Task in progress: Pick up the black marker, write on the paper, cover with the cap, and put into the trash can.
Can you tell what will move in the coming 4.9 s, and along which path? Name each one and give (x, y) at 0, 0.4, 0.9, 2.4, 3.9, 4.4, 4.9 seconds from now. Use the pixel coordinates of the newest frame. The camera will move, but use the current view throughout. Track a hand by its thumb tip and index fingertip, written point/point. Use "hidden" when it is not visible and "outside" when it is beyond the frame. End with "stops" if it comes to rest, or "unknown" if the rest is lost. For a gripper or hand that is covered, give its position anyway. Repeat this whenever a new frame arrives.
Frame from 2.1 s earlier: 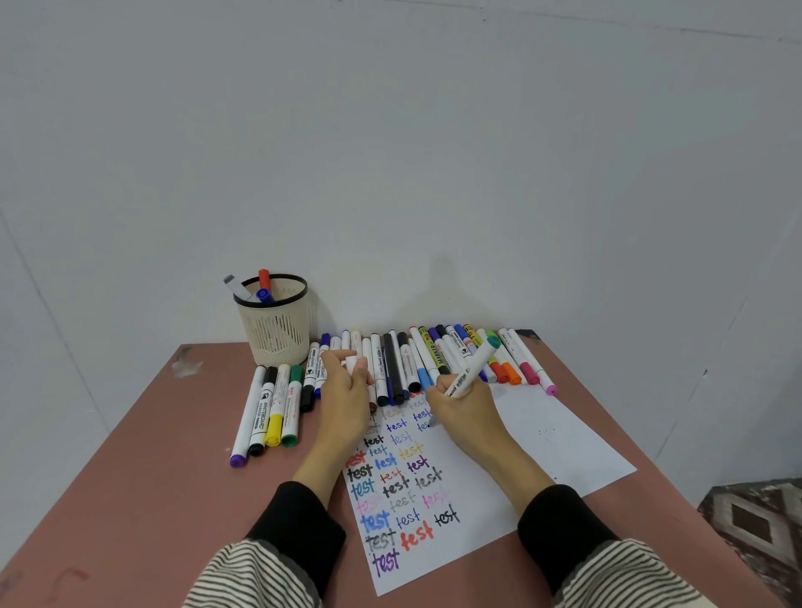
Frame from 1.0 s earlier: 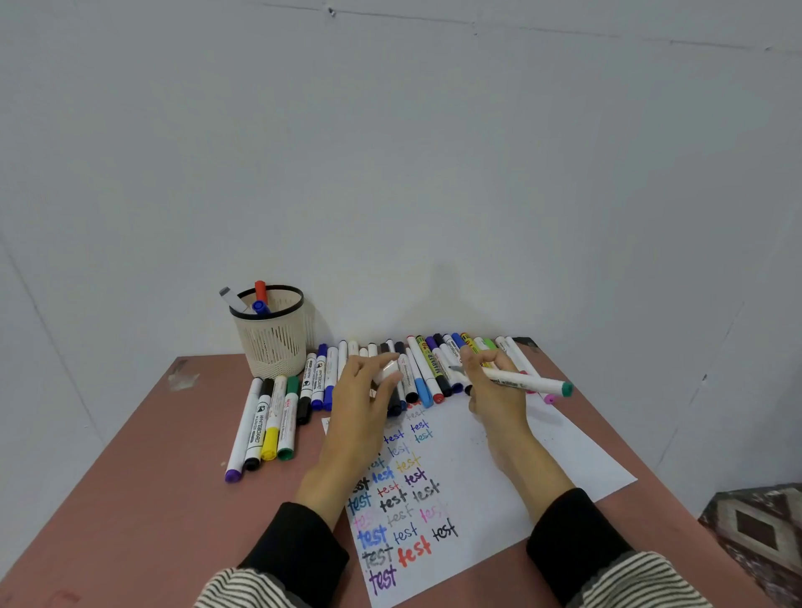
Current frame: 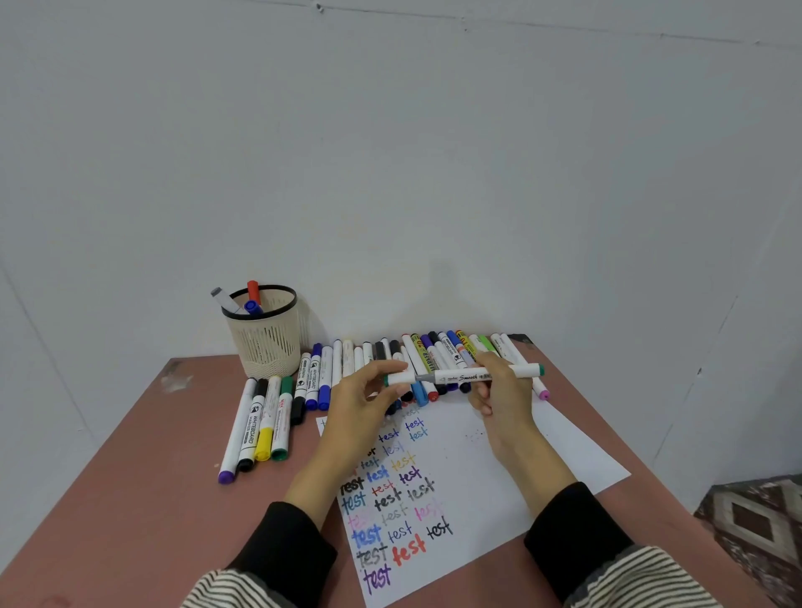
white marker with green end: (479, 374) (477, 374) (474, 371) (259, 291) (266, 294) stops
black marker: (380, 351) (380, 351) (380, 351) (380, 351) (402, 377) (441, 390) (449, 409)
black marker cap: hidden hidden hidden hidden (364, 378) (404, 399) (398, 394)
left hand: (404, 381)/(409, 362) (417, 384)/(424, 373) (414, 377)/(422, 365) (254, 294)/(257, 283) (376, 380)/(374, 363) (406, 403)/(422, 383) (452, 421)/(427, 424)
right hand: (473, 356)/(476, 363) (464, 355)/(463, 362) (463, 352)/(464, 362) (371, 398)/(379, 362) (440, 359)/(439, 380) (479, 335)/(483, 366) (483, 331)/(494, 373)

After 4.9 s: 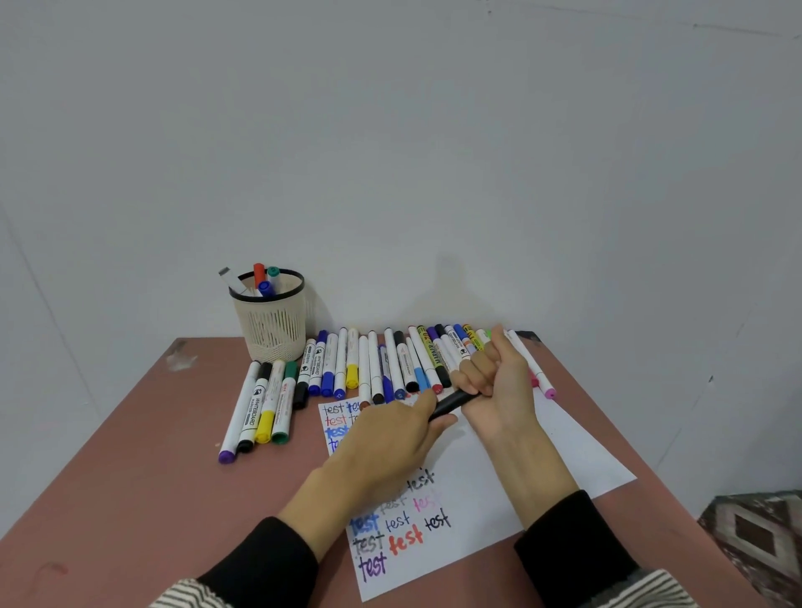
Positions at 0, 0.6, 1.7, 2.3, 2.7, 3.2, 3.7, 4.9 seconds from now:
black marker: (454, 400) (449, 369) (462, 390) (461, 389) (463, 389) (466, 387) (470, 383) (486, 366)
black marker cap: (402, 384) (395, 377) (345, 376) (346, 376) (346, 376) (346, 376) (346, 377) (351, 368)
left hand: (455, 413)/(430, 415) (413, 383)/(405, 367) (356, 366)/(364, 361) (357, 365)/(363, 362) (358, 365)/(366, 362) (357, 366)/(365, 363) (358, 365)/(367, 363) (362, 361)/(353, 344)
right hand: (491, 324)/(501, 367) (464, 326)/(425, 334) (416, 396)/(434, 415) (419, 397)/(434, 414) (420, 394)/(436, 413) (424, 391)/(436, 410) (430, 389)/(441, 406) (458, 349)/(448, 359)

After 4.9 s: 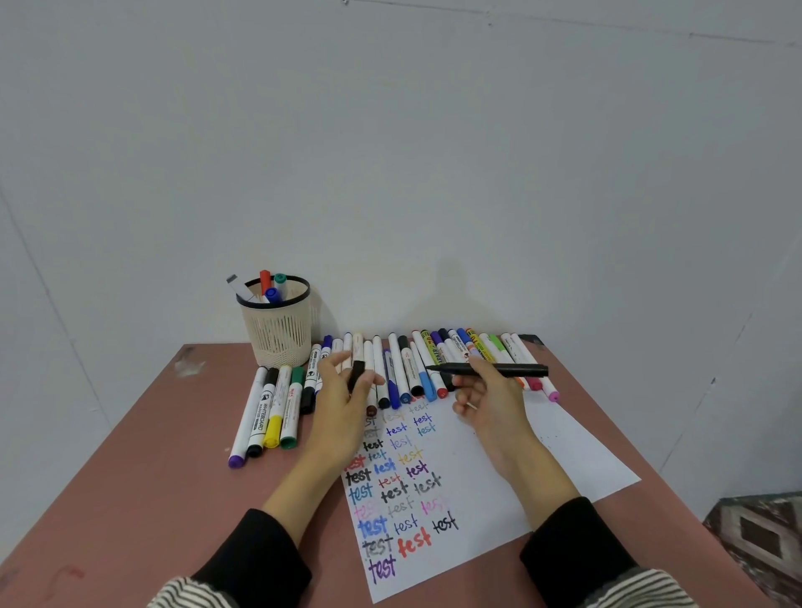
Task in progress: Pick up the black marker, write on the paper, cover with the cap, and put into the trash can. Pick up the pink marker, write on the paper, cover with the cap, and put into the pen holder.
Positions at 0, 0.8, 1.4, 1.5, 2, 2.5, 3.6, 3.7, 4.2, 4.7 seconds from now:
black marker: (491, 370) (455, 372) (454, 368) (454, 365) (479, 364) outside hidden hidden hidden hidden
white paper sheet with writing: (472, 483) (472, 483) (472, 483) (472, 483) (472, 483) (478, 474) (530, 429) (518, 434) (470, 464) (477, 475)
black marker cap: (357, 374) (393, 390) (410, 383) (410, 380) (424, 375) (752, 495) hidden hidden hidden hidden
left hand: (368, 366)/(359, 350) (408, 392)/(414, 382) (403, 379)/(406, 405) (403, 375)/(406, 398) (411, 378)/(415, 368) (644, 464)/(613, 440) (568, 468)/(578, 443) (559, 457)/(543, 442) (471, 448)/(437, 424) (378, 401)/(379, 394)
right hand: (463, 354)/(452, 363) (434, 363)/(431, 379) (432, 361)/(429, 377) (436, 352)/(432, 372) (508, 340)/(491, 355) outside (750, 539)/(727, 519) (733, 487)/(708, 466) (552, 417)/(537, 404) (455, 419)/(442, 401)

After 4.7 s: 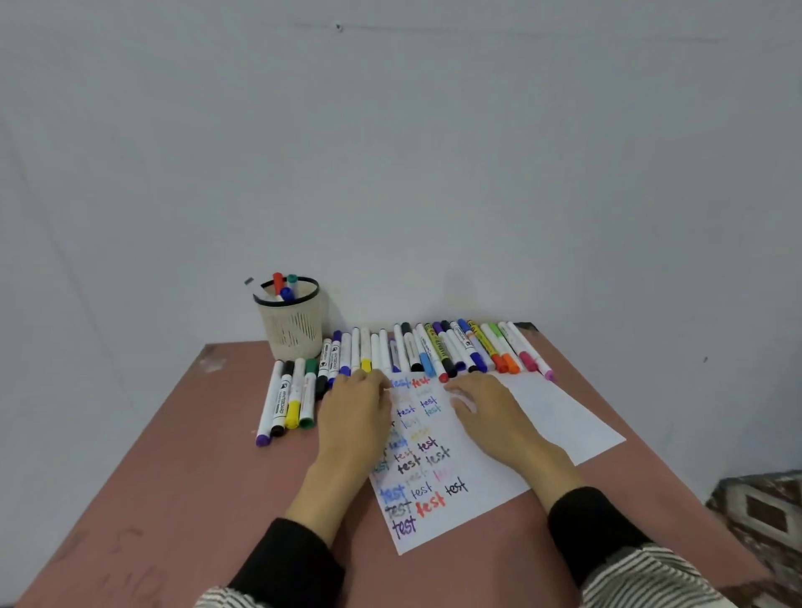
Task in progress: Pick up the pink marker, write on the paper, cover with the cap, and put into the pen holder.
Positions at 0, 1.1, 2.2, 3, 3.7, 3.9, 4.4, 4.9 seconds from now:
white marker with pink end: (530, 350) (530, 350) (530, 350) (530, 350) (536, 331) (453, 319) (408, 354) (457, 356)
white paper sheet with writing: (476, 445) (473, 449) (464, 430) stops
white cap of pink marker: hidden hidden hidden hidden (512, 312) (420, 295) (420, 331) (420, 371)
left hand: (385, 383)/(386, 378) (372, 375)/(377, 366) (382, 384)/(379, 365) (403, 374)/(403, 361) (397, 364)/(400, 353) (403, 346)/(410, 335) (412, 357)/(408, 356) (428, 374)/(425, 377)
right hand: (456, 398)/(443, 383) (455, 414)/(407, 387) (422, 390)/(422, 358) (547, 355)/(551, 342) (562, 350)/(563, 350) (496, 345)/(491, 351) (464, 335)/(452, 354) (494, 322)/(482, 328)

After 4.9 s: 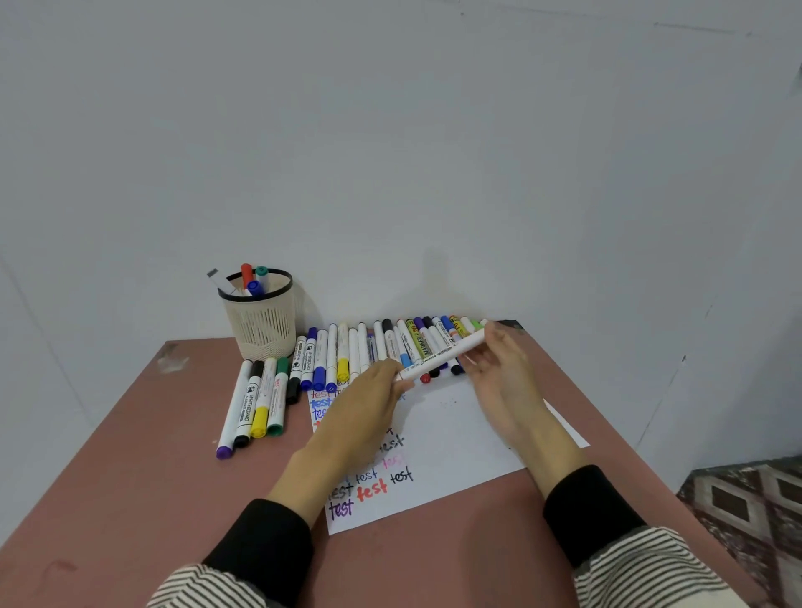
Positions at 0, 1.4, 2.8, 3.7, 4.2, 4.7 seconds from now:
white marker with pink end: (441, 357) (463, 368) (434, 363) (438, 361) (452, 369) (443, 368)
white cap of pink marker: (402, 375) (415, 384) (338, 368) stops
left hand: (410, 378)/(407, 380) (432, 389)/(417, 385) (350, 350)/(355, 362) stops
right hand: (482, 322)/(469, 328) (456, 331)/(425, 347) (403, 378)/(420, 389) (412, 375)/(424, 387) (399, 352)/(405, 382) (407, 375)/(420, 390)

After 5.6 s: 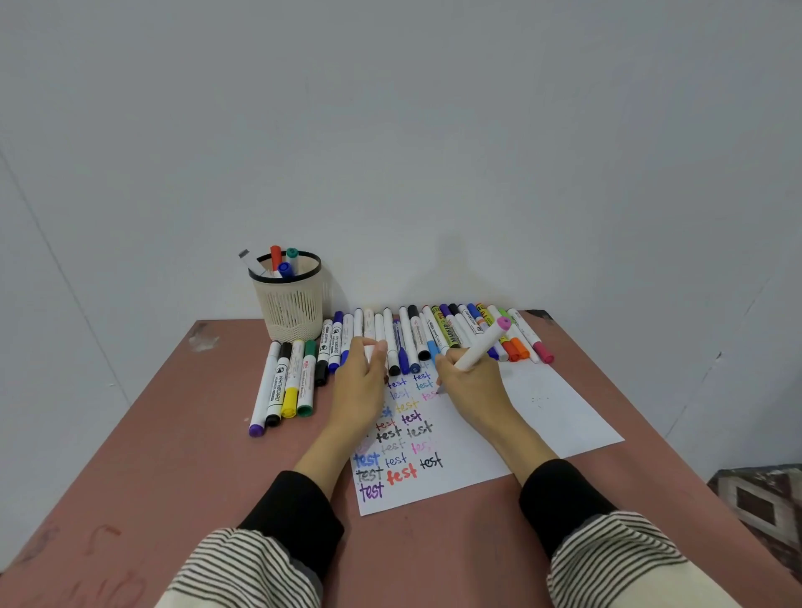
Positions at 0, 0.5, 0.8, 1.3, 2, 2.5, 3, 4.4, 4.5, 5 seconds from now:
white marker with pink end: (477, 351) (490, 353) (485, 343) (487, 352) (477, 351) (477, 348) (524, 346) (476, 343) stops
white cap of pink marker: (370, 352) (371, 353) (372, 353) (372, 353) (371, 354) (371, 354) (370, 334) (411, 356) (411, 356) (414, 348)
left hand: (382, 337)/(385, 347) (383, 338)/(385, 346) (384, 339)/(386, 347) (384, 339)/(385, 347) (384, 339)/(386, 349) (384, 339)/(385, 349) (372, 327)/(377, 310) (409, 355)/(419, 350) (408, 355)/(418, 348) (413, 347)/(418, 337)
right hand: (441, 357)/(450, 376) (441, 346)/(449, 363) (438, 344)/(456, 366) (438, 346)/(453, 368) (441, 371)/(462, 375) (445, 365)/(463, 373) (463, 313)/(466, 334) (446, 329)/(462, 349) (446, 329)/(464, 350) (447, 323)/(456, 339)

